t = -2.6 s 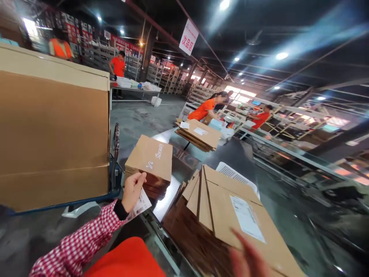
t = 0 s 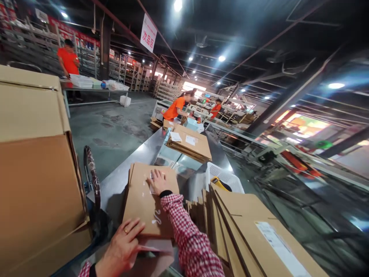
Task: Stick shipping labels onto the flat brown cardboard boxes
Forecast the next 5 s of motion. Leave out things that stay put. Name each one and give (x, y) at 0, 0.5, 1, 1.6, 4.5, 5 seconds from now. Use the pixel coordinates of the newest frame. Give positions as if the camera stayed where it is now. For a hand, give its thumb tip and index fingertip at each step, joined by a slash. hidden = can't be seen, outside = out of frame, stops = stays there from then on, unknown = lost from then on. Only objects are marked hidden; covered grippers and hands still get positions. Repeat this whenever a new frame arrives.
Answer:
white shipping label backing strip: (151, 248) (143, 254) (162, 274) outside hidden hidden
flat brown box with white logo: (151, 199) (144, 194) (194, 216) (284, 256) stops
left hand: (140, 244)/(138, 248) (126, 246)/(131, 247) (143, 266)/(148, 270) outside unknown
right hand: (152, 179)/(154, 172) (171, 185)/(175, 180) unknown

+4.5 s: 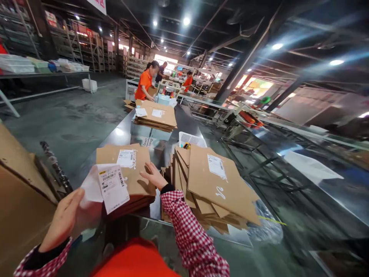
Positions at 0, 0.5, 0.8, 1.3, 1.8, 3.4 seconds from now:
white shipping label backing strip: hidden hidden (89, 209) (126, 222) (122, 223) (104, 218)
flat brown box with white logo: (126, 169) (127, 174) (125, 174) (137, 147) (216, 174) (216, 174)
right hand: (140, 171)/(144, 163) (131, 203)/(138, 177) (129, 212)/(132, 187) (161, 167)/(152, 158) (210, 212)/(206, 190) (132, 160)/(134, 153)

